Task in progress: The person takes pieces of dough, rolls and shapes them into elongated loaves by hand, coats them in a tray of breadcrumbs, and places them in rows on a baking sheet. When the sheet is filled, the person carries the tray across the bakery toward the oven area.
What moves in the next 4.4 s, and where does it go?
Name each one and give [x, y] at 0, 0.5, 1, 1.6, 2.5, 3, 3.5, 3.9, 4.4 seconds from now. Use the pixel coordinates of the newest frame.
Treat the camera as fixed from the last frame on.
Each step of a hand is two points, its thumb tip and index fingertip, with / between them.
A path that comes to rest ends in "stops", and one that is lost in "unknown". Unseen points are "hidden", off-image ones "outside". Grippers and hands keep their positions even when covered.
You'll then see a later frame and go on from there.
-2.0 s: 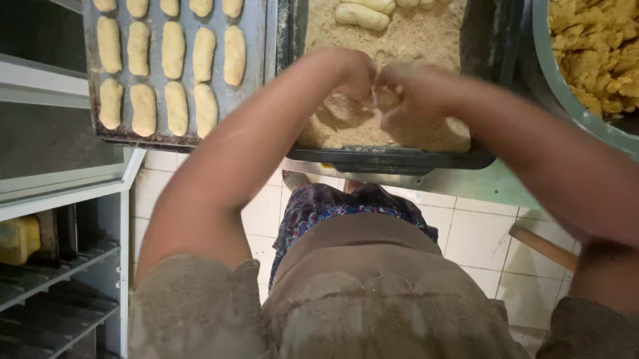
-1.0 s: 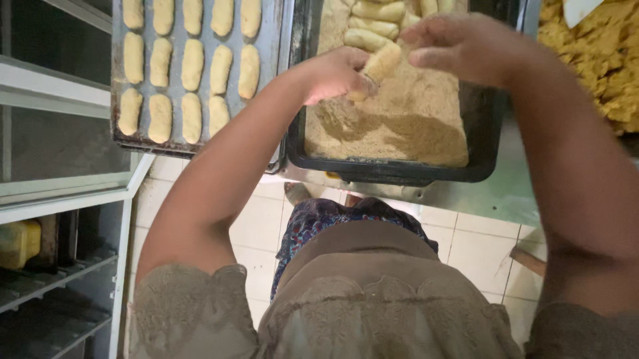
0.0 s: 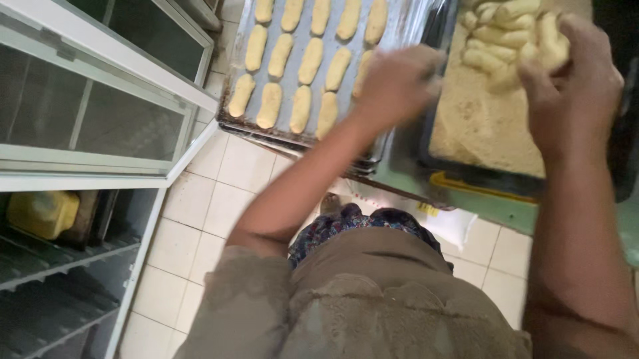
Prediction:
metal baking sheet with rows of dough: [315, 55] [315, 55] [315, 55] [315, 55] [318, 55] [315, 66] [310, 109] [322, 191] [299, 357]
elongated dough piece: [519, 70] [369, 111] [369, 121] [367, 126] [363, 134] [367, 151] [375, 190] [410, 243] outside
left hand: [439, 86]/[439, 59] [351, 139]/[352, 133] [358, 150]/[360, 141] [350, 151]/[350, 145] [236, 76]/[237, 79] [222, 98]/[229, 96] [231, 153]/[243, 152] [250, 241]/[254, 234] outside
right hand: [521, 77]/[554, 39] [363, 118]/[372, 99] [371, 119]/[387, 105] [360, 135]/[364, 109] [391, 114]/[399, 105] [411, 126]/[397, 130] [414, 160]/[401, 156] [425, 212]/[411, 199] [406, 323]/[383, 314]

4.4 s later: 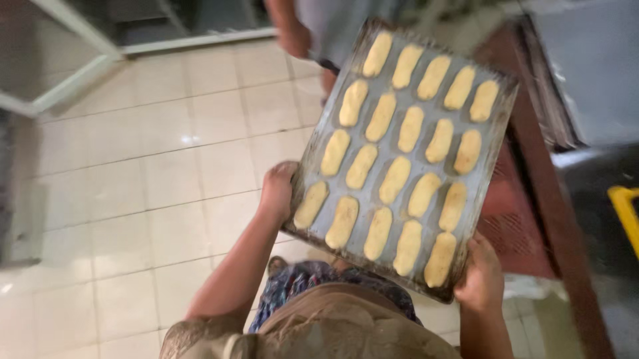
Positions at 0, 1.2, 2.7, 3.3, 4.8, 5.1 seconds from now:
metal baking sheet with rows of dough: [403, 155] [135, 45] [130, 6] outside hidden hidden
elongated dough piece: [440, 259] [213, 96] [179, 42] outside hidden hidden
left hand: [292, 166]/[303, 165] [103, 114]/[111, 111] [108, 88]/[126, 83] [98, 25]/[135, 26] [406, 164]/[423, 187] [622, 200]/[638, 215]
right hand: [473, 235]/[452, 218] [226, 76]/[224, 75] [187, 23]/[188, 23] [177, 0]/outside [408, 225]/[422, 207] [617, 281]/[624, 272]

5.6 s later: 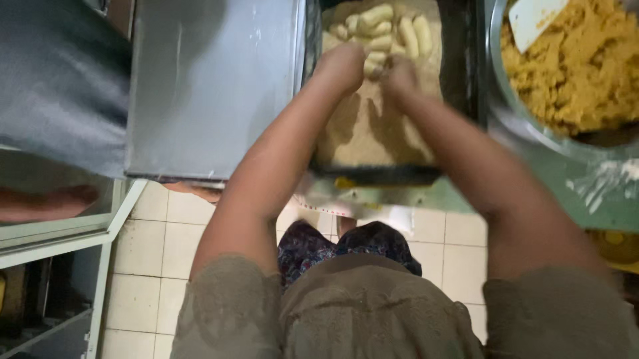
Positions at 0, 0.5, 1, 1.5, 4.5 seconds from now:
elongated dough piece: [374, 68] [371, 101] [368, 137] [372, 141] hidden
left hand: [357, 66]/[359, 61] [373, 119]/[375, 100] [358, 143]/[358, 141] [353, 161]/[362, 137] [204, 43]/[192, 20]
right hand: [363, 69]/[380, 55] [365, 115]/[372, 100] [378, 151]/[373, 131] [383, 157]/[379, 134] [185, 3]/outside

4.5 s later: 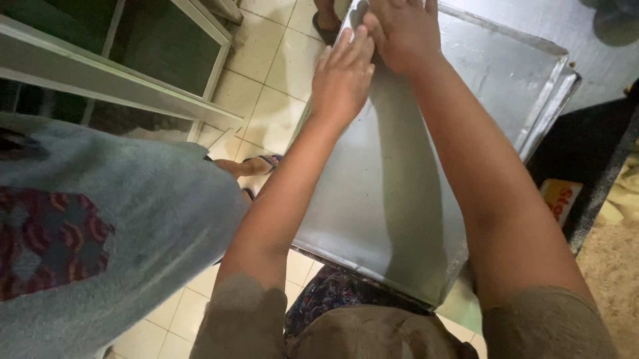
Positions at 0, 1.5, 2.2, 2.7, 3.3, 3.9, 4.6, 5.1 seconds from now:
elongated dough piece: hidden outside [578, 307] [566, 283] outside outside [484, 182] [356, 90]
left hand: [369, 67]/[368, 36] [588, 142]/[599, 136] [523, 291]/[549, 262] [525, 264]/[554, 226] [607, 288]/[606, 260] [566, 276]/[596, 242] [457, 182]/[452, 146] [359, 102]/[353, 85]

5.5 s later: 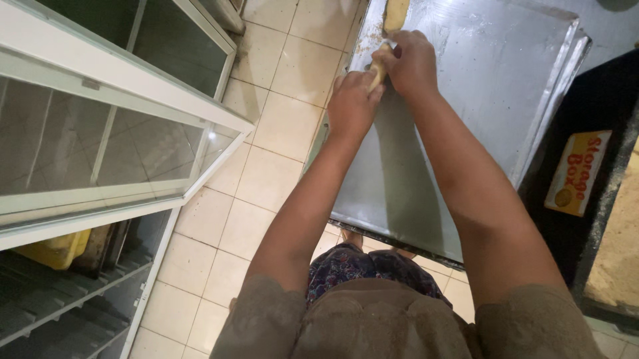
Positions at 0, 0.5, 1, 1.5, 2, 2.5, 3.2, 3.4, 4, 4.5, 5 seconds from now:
elongated dough piece: hidden hidden hidden hidden hidden [623, 191] [584, 233] [576, 238] outside outside outside
left hand: [381, 89]/[373, 70] [371, 100]/[374, 83] [371, 101]/[370, 81] [358, 99]/[355, 89] [498, 149]/[516, 123] [585, 179]/[616, 150] [531, 232]/[538, 214] [527, 236]/[525, 223] [610, 229]/[605, 210] [605, 204]/[593, 178] [616, 225]/[622, 191]
right hand: [377, 53]/[389, 40] [378, 76]/[383, 48] [380, 75]/[384, 44] [369, 76]/[373, 39] [614, 122]/outside [578, 187]/[599, 148] [578, 252]/[569, 217] [573, 248]/[553, 219] outside outside outside

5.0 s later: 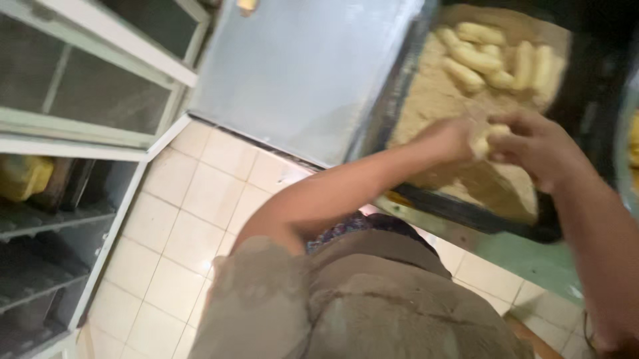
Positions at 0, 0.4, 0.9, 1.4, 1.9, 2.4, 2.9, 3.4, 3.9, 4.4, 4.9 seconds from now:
elongated dough piece: [489, 140] [337, 34] [262, 54] [252, 49] [252, 50] [247, 47] [240, 43] stops
elongated dough piece: hidden hidden hidden hidden hidden hidden hidden [486, 100] [433, 179] [438, 172] [443, 165]
left hand: [480, 151]/[488, 122] [337, 59]/[334, 32] [271, 74]/[267, 60] [265, 79]/[263, 62] [258, 81]/[260, 68] [252, 78]/[255, 72] [339, 79]/[349, 63] [471, 109]/[487, 90] [422, 174]/[426, 160] [433, 174]/[446, 162] [426, 177]/[428, 170]
right hand: [493, 133]/[495, 113] [363, 33]/[373, 15] [285, 56]/[286, 38] [277, 51]/[279, 31] [266, 70]/[275, 41] [258, 75]/[258, 43] [483, 60]/[500, 57] [480, 118]/[492, 103] [446, 180]/[448, 166] [450, 185]/[445, 156] [447, 191]/[447, 164]

